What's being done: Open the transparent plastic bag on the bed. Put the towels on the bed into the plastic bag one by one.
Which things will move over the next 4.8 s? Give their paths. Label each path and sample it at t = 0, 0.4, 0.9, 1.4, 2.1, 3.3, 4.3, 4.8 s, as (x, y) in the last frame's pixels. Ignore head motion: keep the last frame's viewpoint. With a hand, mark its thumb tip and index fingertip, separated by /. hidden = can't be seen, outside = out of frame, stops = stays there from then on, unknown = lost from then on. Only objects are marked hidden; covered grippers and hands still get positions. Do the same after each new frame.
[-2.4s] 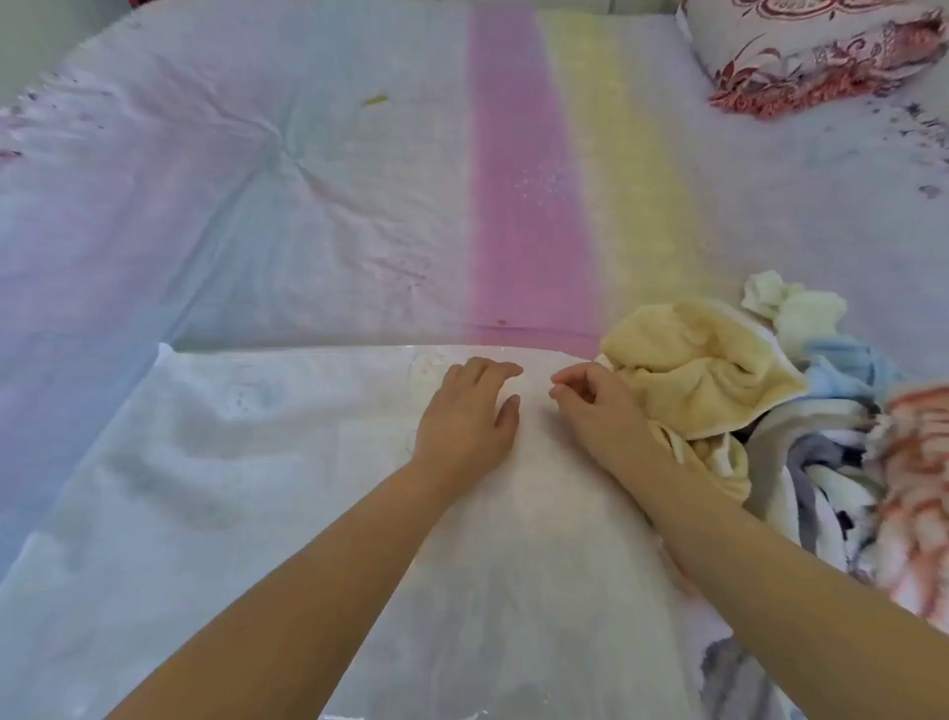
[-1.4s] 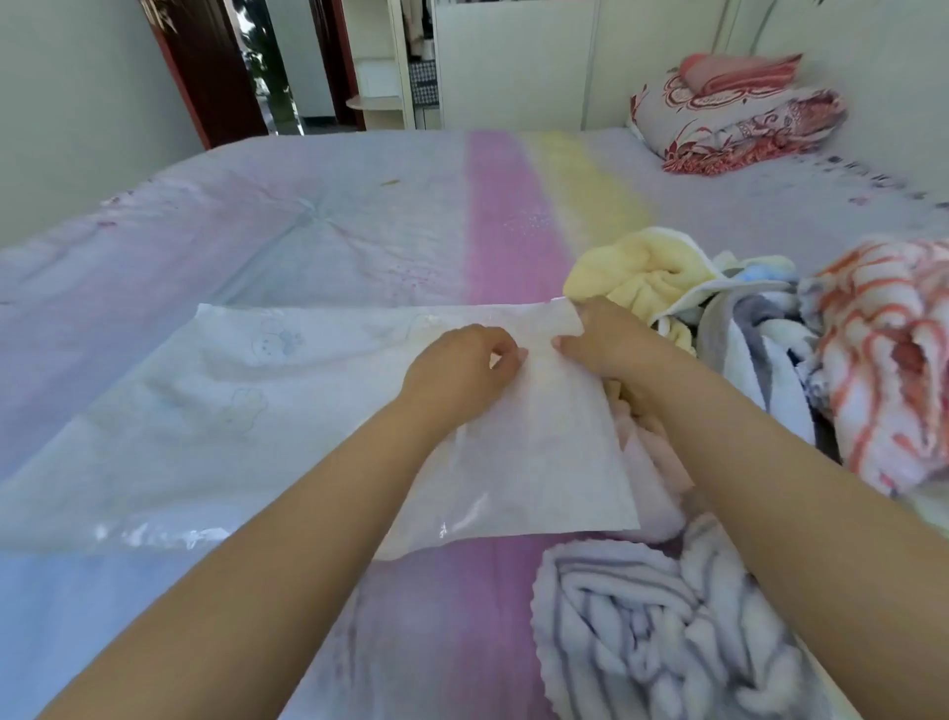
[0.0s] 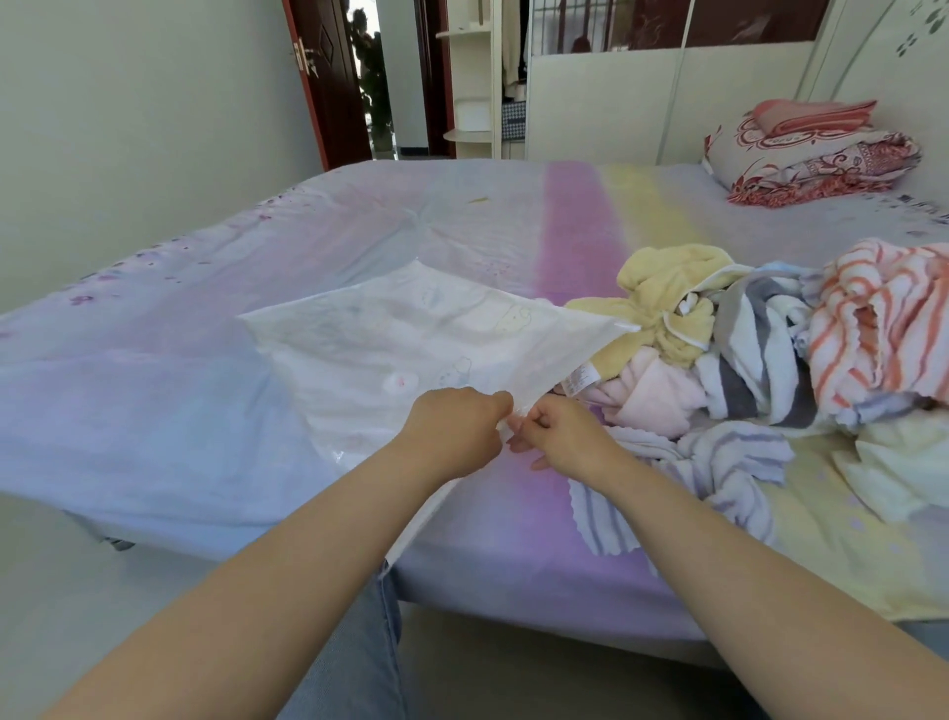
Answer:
transparent plastic bag: (415, 356) (436, 358) (349, 345) (333, 330) (331, 338) (293, 335) stops
yellow towel: (667, 297) (667, 297) (667, 297) (667, 297) (666, 293) (506, 347) (453, 398) (339, 321)
left hand: (484, 417)/(497, 400) (406, 321)/(416, 308) (385, 275)/(391, 258) (350, 267)/(336, 249) (423, 346)/(426, 333) (361, 332)/(362, 322) (402, 337)/(409, 350) (377, 325)/(400, 327)
right hand: (510, 414)/(524, 433) (555, 441)/(557, 449) (506, 394)/(506, 383) (481, 370)/(482, 337) (614, 294)/(622, 313) (490, 322)/(490, 325) (447, 416)/(459, 364) (367, 323)/(356, 332)

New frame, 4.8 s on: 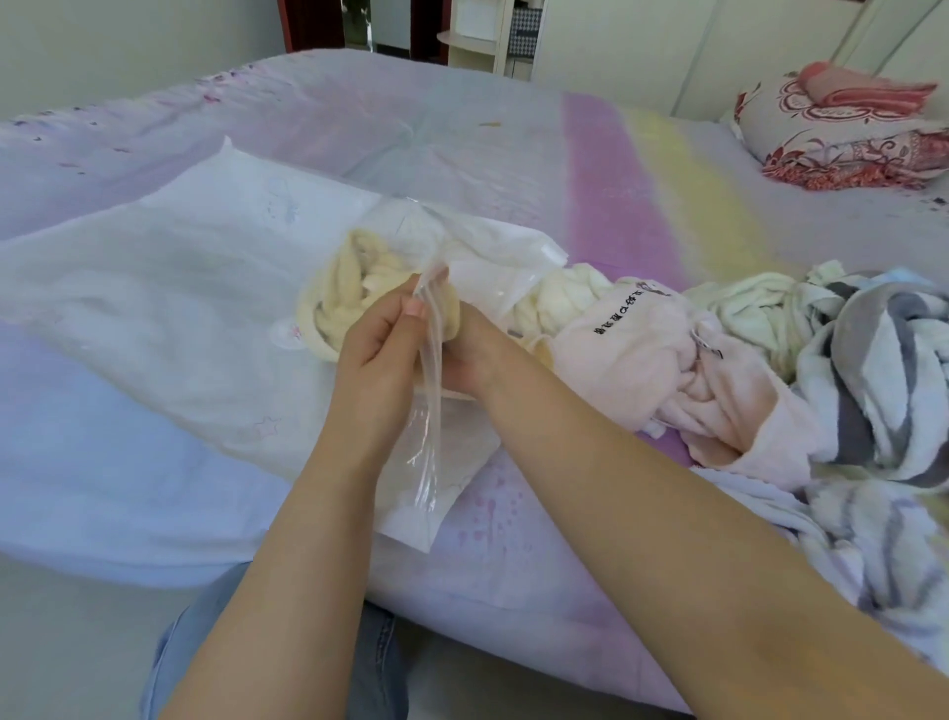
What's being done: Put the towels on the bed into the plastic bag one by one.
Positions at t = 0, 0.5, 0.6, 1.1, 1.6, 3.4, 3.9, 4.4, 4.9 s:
transparent plastic bag: (282, 319) (292, 326) (295, 328) (331, 331) (339, 328) (316, 327) (315, 311) (330, 304) (331, 314)
yellow towel: (363, 297) (393, 324) (376, 311) (285, 253) stops
pale pink towel: (682, 371) (682, 371) (682, 371) (682, 371) (692, 362) (488, 400) (341, 314) (326, 302) (334, 322)
left hand: (418, 306)/(457, 315) (426, 311)/(412, 353) (435, 311)/(430, 353) (463, 319)/(448, 367) (481, 329)/(471, 373) (462, 314)/(463, 357) (433, 312)/(459, 340) (438, 302)/(454, 344) (468, 320)/(481, 345)
right hand: (390, 293)/(382, 312) (499, 406)/(513, 409) (443, 379)/(467, 392) (584, 339)/(590, 324) (764, 337)/(763, 345) (485, 443)/(523, 344) (412, 357)/(412, 342) (415, 374)/(399, 358) (592, 370)/(668, 318)

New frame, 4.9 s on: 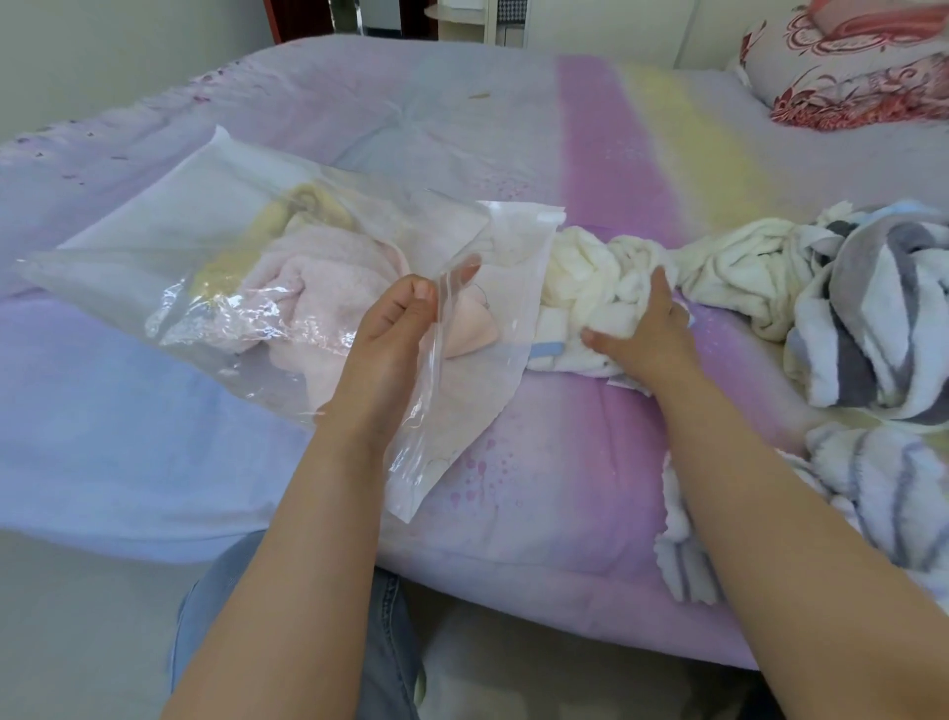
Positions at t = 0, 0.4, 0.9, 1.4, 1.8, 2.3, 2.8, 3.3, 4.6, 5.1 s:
transparent plastic bag: (304, 290) (296, 287) (285, 294) (277, 296) (280, 295) (287, 289) (276, 288) (279, 281) (299, 288) (398, 253)
white towel with blue trim: (626, 304) (659, 289) (509, 332) (535, 386) (511, 375) (475, 327) (412, 320) (364, 294) (524, 257) (524, 257)
small cream towel: (578, 270) (578, 270) (578, 270) (578, 270) (578, 270) (578, 270) (578, 270) (578, 270) (499, 373) (535, 414)
left hand: (439, 286)/(455, 311) (434, 288)/(447, 319) (415, 279)/(439, 308) (423, 280)/(430, 318) (426, 282)/(432, 326) (441, 288)/(447, 336) (369, 264)/(374, 297) (355, 262)/(347, 301) (470, 302)/(448, 302) (593, 253)/(589, 287)
right hand: (583, 334)/(659, 275) (691, 263)/(722, 259) (483, 343)/(504, 259) (656, 353)/(627, 298) (574, 359)/(568, 335) (459, 371)/(465, 349) (414, 403)/(409, 330) (443, 327)/(424, 314) (491, 404)/(519, 344) (532, 409)/(545, 372)

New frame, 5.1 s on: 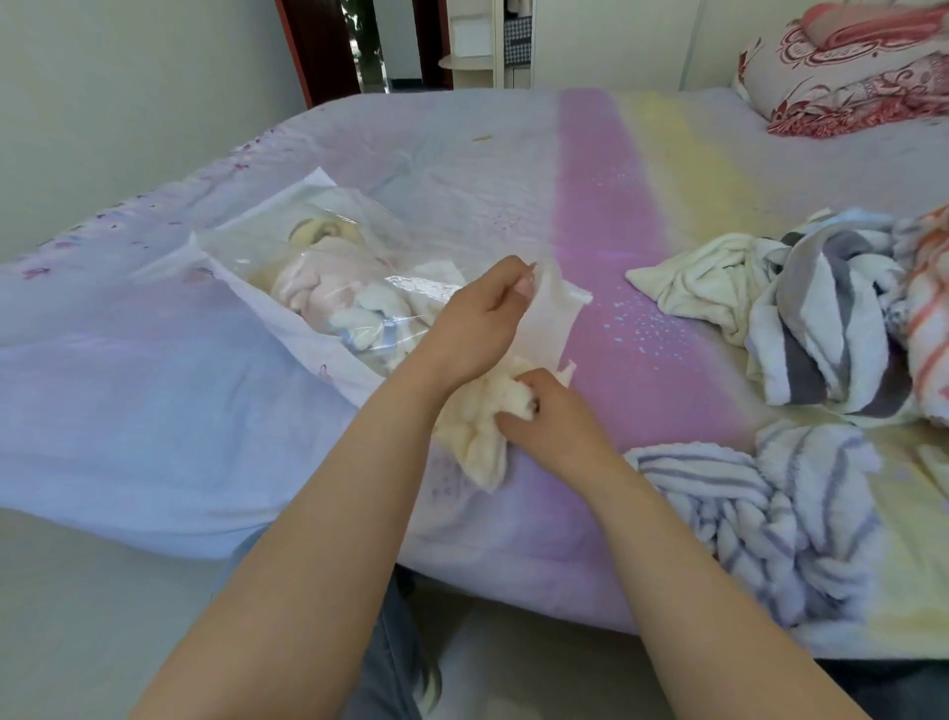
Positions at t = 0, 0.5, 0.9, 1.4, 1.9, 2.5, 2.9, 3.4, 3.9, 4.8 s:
transparent plastic bag: (378, 290) (531, 336) (513, 362) (529, 342) (507, 340) (513, 333) (525, 338) (510, 325) (509, 329) (530, 329)
small cream towel: (486, 416) (567, 381) (566, 399) (561, 389) (479, 358) (512, 340) (503, 322) stops
purple-striped white towel: (764, 512) (764, 512) (764, 512) (764, 512) (764, 512) (764, 512) (727, 522) (550, 436) (542, 434) (638, 379)
left hand: (522, 281)/(517, 309) (576, 320)/(568, 311) (504, 516)/(414, 460) (453, 346)/(491, 341) (420, 344)/(449, 305) (459, 349)/(468, 292) (539, 397)/(515, 327) (495, 386)/(479, 317) (470, 382)/(482, 309) (556, 376)/(569, 308)
right hand: (496, 414)/(510, 382) (540, 464)/(551, 395) (557, 462)/(581, 418) (519, 462)/(501, 408) (472, 423)/(452, 388) (510, 392)/(496, 377) (681, 552)/(723, 467) (549, 446)/(537, 403) (540, 478)/(546, 418) (751, 381)/(733, 358)

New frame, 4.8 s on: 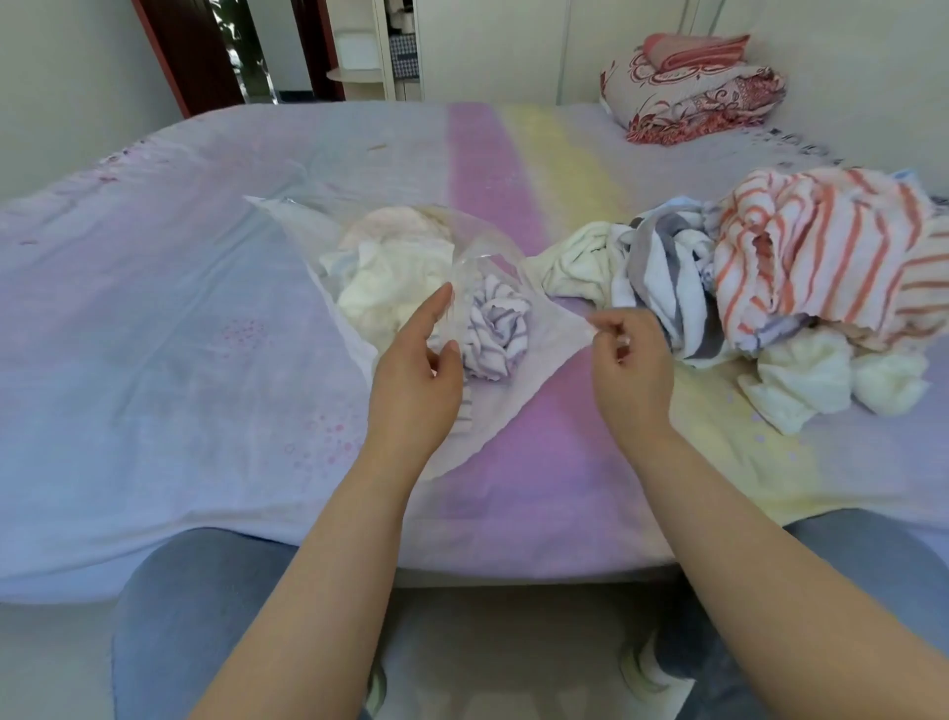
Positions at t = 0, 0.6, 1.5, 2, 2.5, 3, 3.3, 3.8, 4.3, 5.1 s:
transparent plastic bag: (423, 312) (426, 312) (427, 321) (409, 303) (404, 300) (409, 302) (426, 307) (437, 313) (429, 324) (429, 324)
orange-striped pinkish white towel: (813, 249) (775, 256) (548, 453) (433, 348) (449, 328) (444, 318) (404, 286) stops
peach striped towel: (922, 290) (922, 290) (922, 290) (922, 290) (922, 290) (922, 290) (922, 290) (901, 284) (894, 256) (595, 463)
left hand: (445, 345)/(448, 285) (448, 352)/(448, 292) (411, 337)/(409, 276) (370, 343)/(379, 267) (390, 326)/(392, 247) (371, 326)/(369, 244) (417, 333)/(407, 261) (454, 359)/(473, 293) (550, 354)/(570, 306) (545, 437)/(533, 399)
right hand: (603, 334)/(588, 318) (672, 298)/(670, 315) (562, 458)/(557, 434) (440, 306)/(433, 298) (406, 377)/(445, 296) (389, 347)/(418, 285) (470, 394)/(444, 371) (806, 298)/(878, 269) (806, 249)/(811, 252) (635, 446)/(640, 440)

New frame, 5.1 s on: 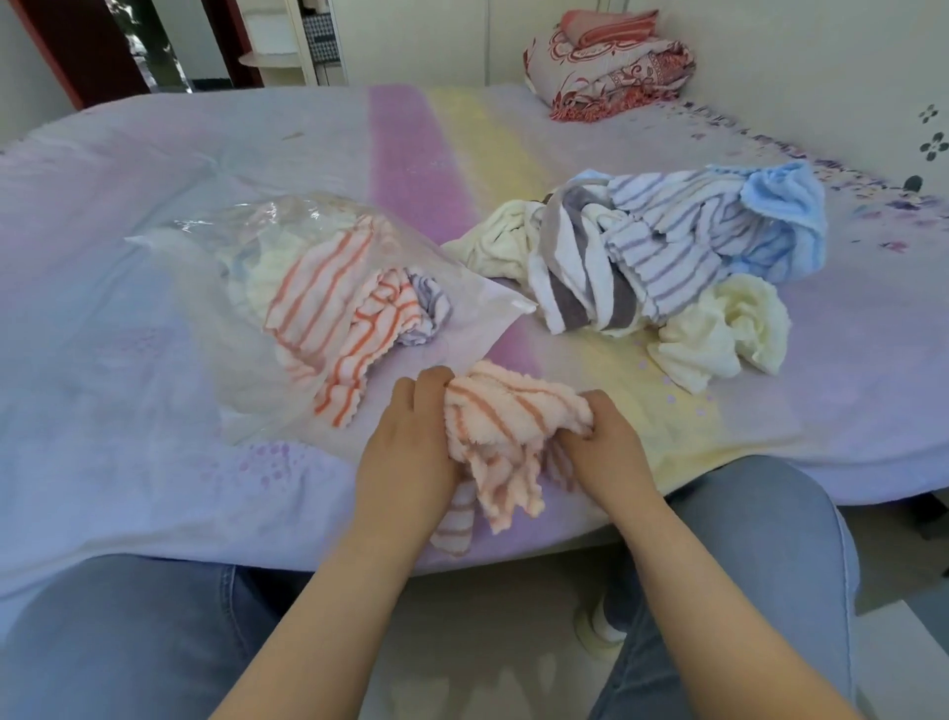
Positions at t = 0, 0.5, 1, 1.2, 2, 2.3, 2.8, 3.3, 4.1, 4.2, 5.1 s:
transparent plastic bag: (326, 312) (316, 323) (320, 322) (312, 321) (325, 323) (325, 313) (324, 319) (312, 332) (320, 329) stops
peach striped towel: (504, 438) (427, 387) (346, 365) (309, 341) (304, 353) stops
pale cream towel: (712, 334) (712, 334) (712, 334) (712, 334) (712, 334) (738, 320) (513, 412) (378, 355) (388, 349) stops
lavender towel with thin stripes: (670, 235) (670, 235) (670, 235) (670, 235) (670, 235) (670, 235) (670, 235) (670, 235) (670, 235) (670, 235) (575, 325)
left hand: (463, 417)/(448, 381) (375, 447)/(388, 461) (352, 434)/(388, 473) (332, 446)/(362, 485) (397, 432)/(424, 458) (420, 424)/(448, 433) (376, 436)/(410, 468) (361, 453)/(386, 487) (413, 432)/(437, 470) (457, 436)/(473, 454) (563, 378)/(533, 346)
right hand: (557, 417)/(564, 411) (461, 378)/(464, 344) (372, 411)/(350, 396) (321, 384)/(314, 384) (515, 371)/(496, 350) (661, 337)/(716, 297) (529, 409)/(533, 392) (384, 422)/(373, 376) (430, 332)/(418, 335) (501, 292)/(490, 297) (593, 362)/(581, 363)

